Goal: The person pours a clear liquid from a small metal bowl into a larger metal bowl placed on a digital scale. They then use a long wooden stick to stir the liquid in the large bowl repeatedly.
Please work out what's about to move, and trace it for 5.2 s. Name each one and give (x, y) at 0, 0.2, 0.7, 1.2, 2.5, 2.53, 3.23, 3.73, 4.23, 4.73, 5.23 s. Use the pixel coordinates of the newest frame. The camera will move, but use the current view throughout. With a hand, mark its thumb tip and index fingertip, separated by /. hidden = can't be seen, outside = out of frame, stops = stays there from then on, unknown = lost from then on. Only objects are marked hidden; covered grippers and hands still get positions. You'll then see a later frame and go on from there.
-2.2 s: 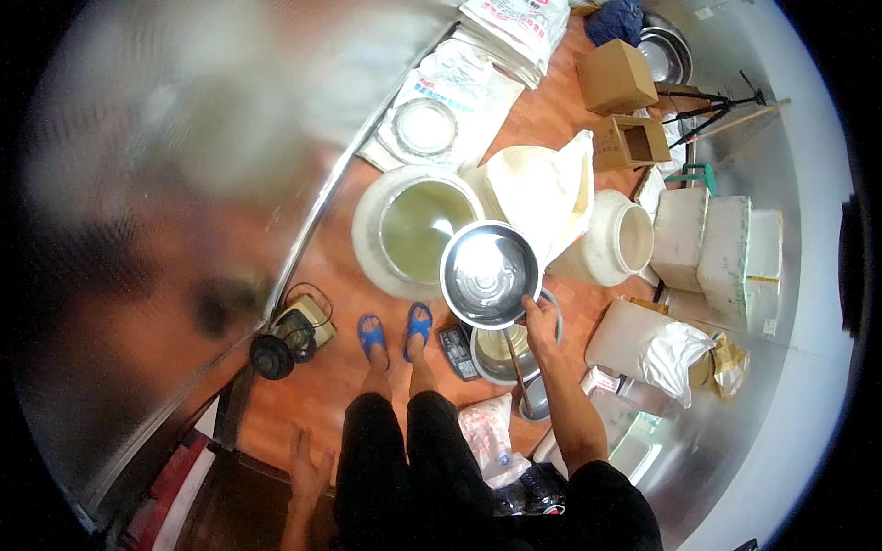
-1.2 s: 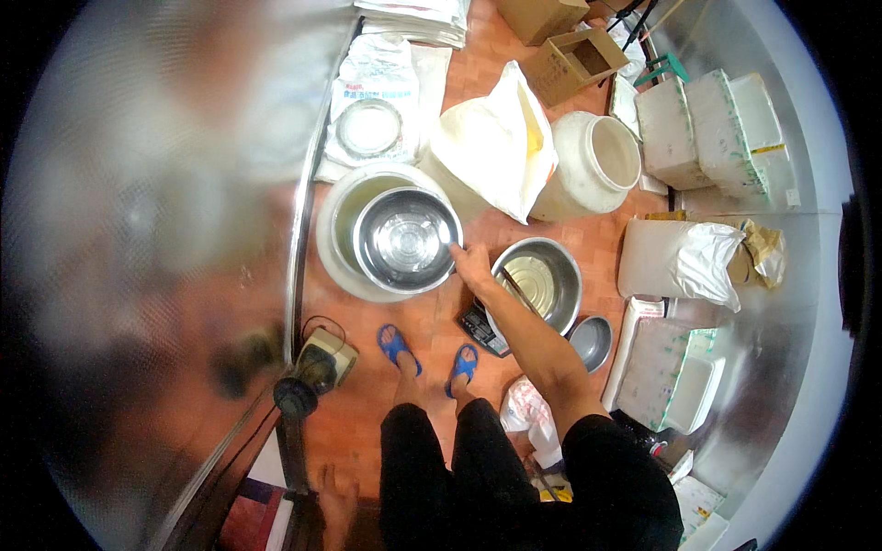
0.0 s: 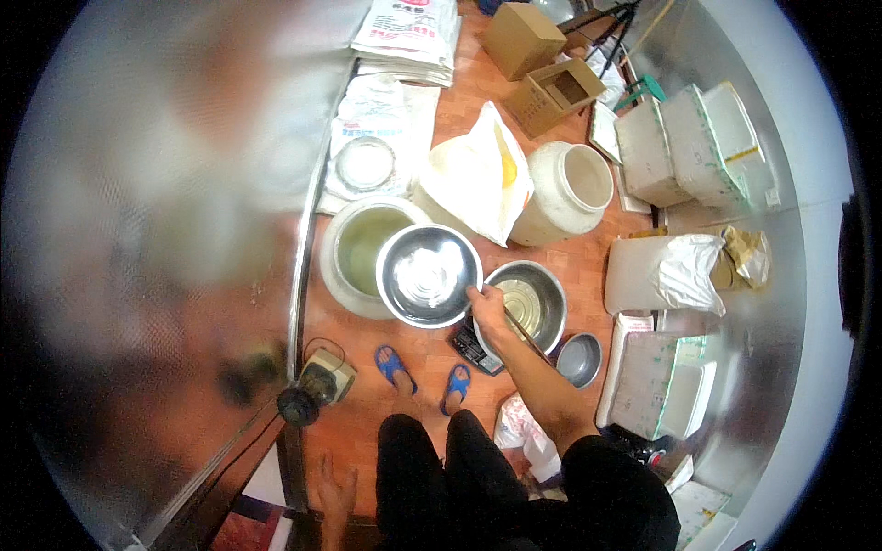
small metal bowl: (429, 275) (406, 263) (436, 270) (547, 317) (544, 316) (543, 316) (545, 317) (546, 320) (542, 319) (543, 311) (547, 311)
left hand: (354, 468)/(329, 454) (351, 467)/(326, 454) (365, 476)/(341, 459) (454, 447)/(436, 423) (468, 400)/(467, 389) (469, 400)/(467, 389) (487, 365)/(481, 372) (486, 368)/(476, 375) (458, 406)/(457, 396) stops
right hand: (470, 288)/(467, 292) (447, 276)/(443, 282) (472, 288)/(465, 291) (570, 337)/(565, 338) (554, 334)/(553, 335) (554, 335)/(552, 335) (556, 336)/(554, 332) (556, 336)/(553, 335) (556, 336)/(551, 337) (557, 328)/(554, 330) (564, 327)/(561, 328)

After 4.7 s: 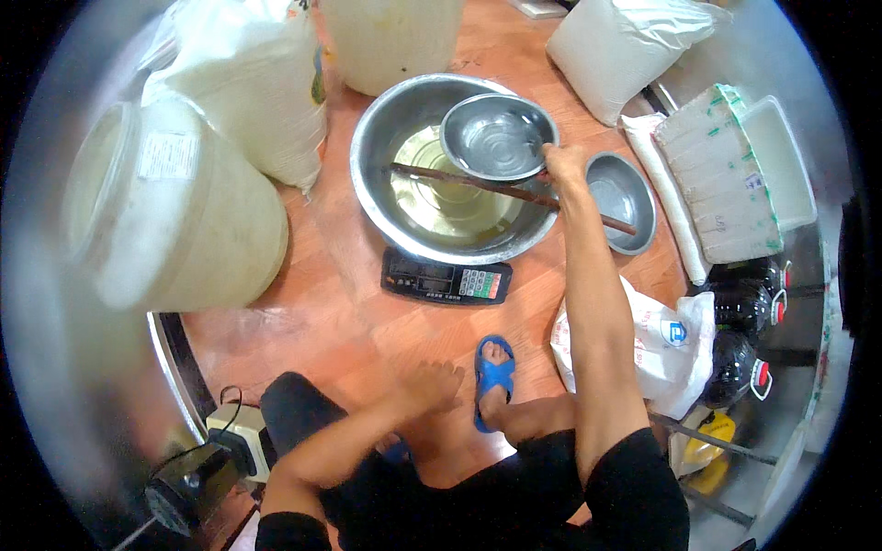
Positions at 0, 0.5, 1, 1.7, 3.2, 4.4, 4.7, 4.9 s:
small metal bowl: (499, 138) (503, 130) (520, 119) (524, 108) (524, 97) stops
left hand: (455, 403)/(454, 378) (461, 405)/(460, 372) (462, 399)/(463, 364) stops
right hand: (544, 147)/(544, 157) (551, 133)/(550, 143) (572, 113)/(576, 121) (574, 101)/(579, 111) (573, 85)/(577, 93) (569, 102)/(569, 107) (574, 98)/(573, 105) (572, 94)/(571, 104)

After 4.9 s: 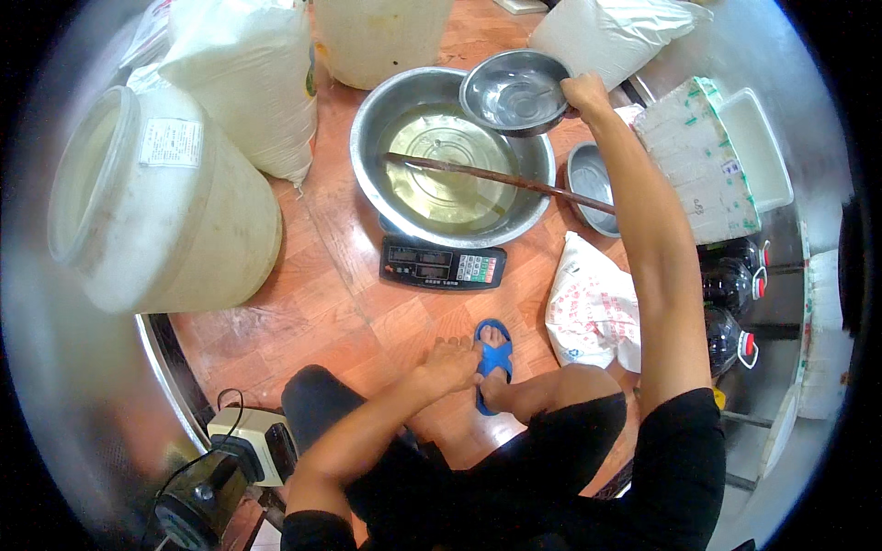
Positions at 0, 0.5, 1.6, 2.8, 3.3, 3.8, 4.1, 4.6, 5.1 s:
small metal bowl: (517, 92) (519, 93) (520, 75) (509, 93) (524, 88) (516, 81) (514, 87) (519, 110) (496, 117)
right hand: (567, 87)/(566, 96) (556, 70)/(563, 69) (558, 49)/(563, 47) (563, 96)/(563, 102) (568, 101)/(567, 106) (557, 107)/(552, 110) (554, 113)/(551, 116) (557, 133)/(556, 137) (535, 137)/(532, 142)

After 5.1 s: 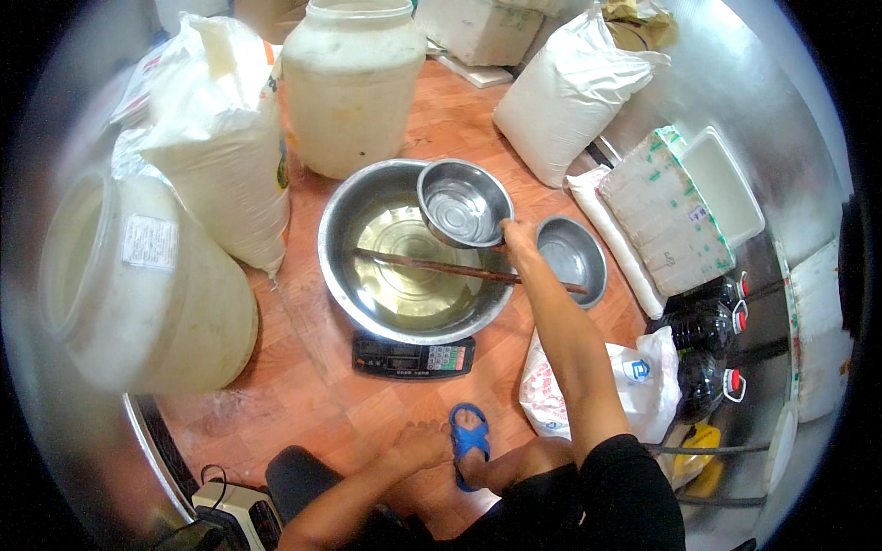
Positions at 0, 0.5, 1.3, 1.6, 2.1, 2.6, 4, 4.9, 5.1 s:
small metal bowl: (466, 204) (470, 200) (488, 180) (467, 223) (455, 255) (492, 213) (60, 158) (87, 248) (87, 248)
left hand: (449, 456)/(444, 425) (453, 450)/(448, 427) (458, 454)/(455, 422) (452, 456)/(448, 426) (454, 454)/(450, 426) (454, 452)/(450, 423) (447, 426)/(438, 400) (455, 430)/(454, 392) (465, 435)/(460, 407)
right hand: (505, 221)/(502, 226) (506, 219)/(502, 223) (527, 201)/(524, 207) (509, 228)/(508, 234) (498, 244)/(501, 250) (536, 229)/(531, 233) (103, 94)/(115, 92) (58, 140)/(61, 96) (119, 226)/(67, 179)

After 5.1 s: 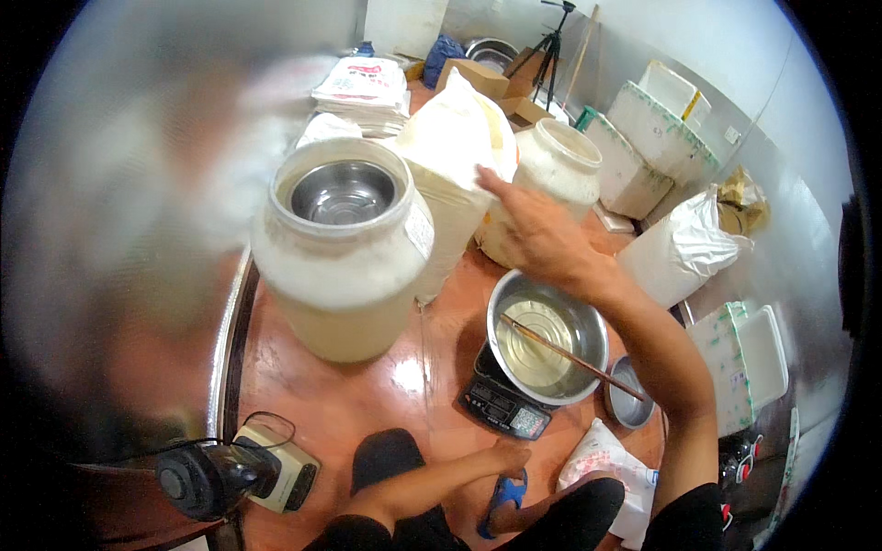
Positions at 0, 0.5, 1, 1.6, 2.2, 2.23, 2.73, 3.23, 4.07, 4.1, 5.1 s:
long wooden stick: (573, 358) (573, 358) (573, 358) (589, 359) (615, 377) (610, 374) (610, 364) (599, 359) (628, 365) (623, 362) (602, 358)
left hand: (519, 478)/(522, 458) (527, 477)/(526, 460) (512, 494)/(520, 474) (507, 497)/(509, 483) (514, 507)/(519, 491) (512, 506)/(518, 490) (520, 495)/(530, 477) (529, 495)/(533, 477) (524, 492)/(533, 472) stops
right hand: (505, 226)/(484, 170) (435, 245)/(401, 208) (614, 395)/(606, 401) (642, 369)/(631, 364) (639, 404)/(633, 399) (633, 401)/(627, 397) (634, 385)/(628, 382) (621, 381)/(616, 377) (650, 373)/(644, 372) (641, 373)/(636, 371) (619, 377)/(617, 370)

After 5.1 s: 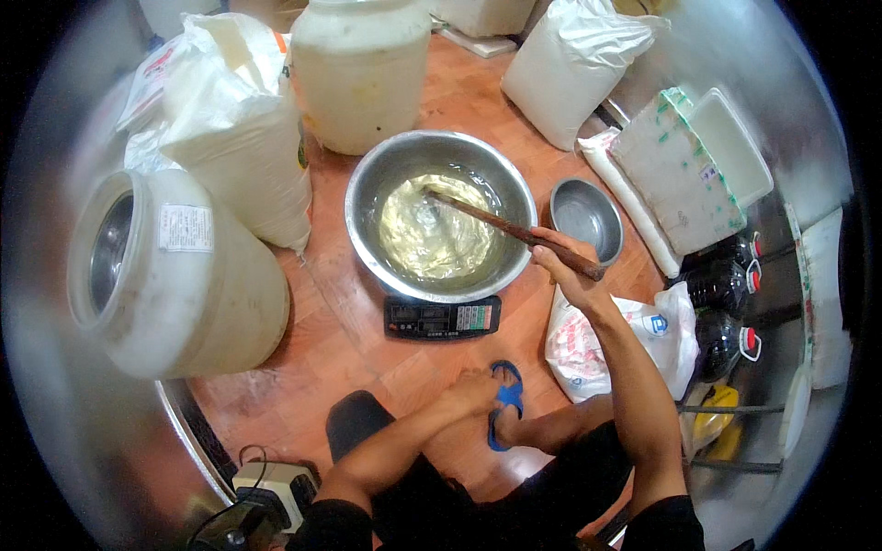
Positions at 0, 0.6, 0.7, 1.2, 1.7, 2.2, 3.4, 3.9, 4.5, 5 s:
long wooden stick: (511, 230) (527, 231) (548, 231) (545, 226) (528, 221) (510, 223) (549, 226) (558, 230) (535, 231) (563, 225)
right hand: (546, 248)/(542, 235) (573, 227)/(563, 227) (584, 225)/(573, 226) (571, 233)/(564, 228) (554, 234)/(548, 229) (543, 235)/(536, 227) (585, 225)/(574, 226) (590, 233)/(582, 232) (565, 243)/(558, 234) (590, 231)/(583, 226)

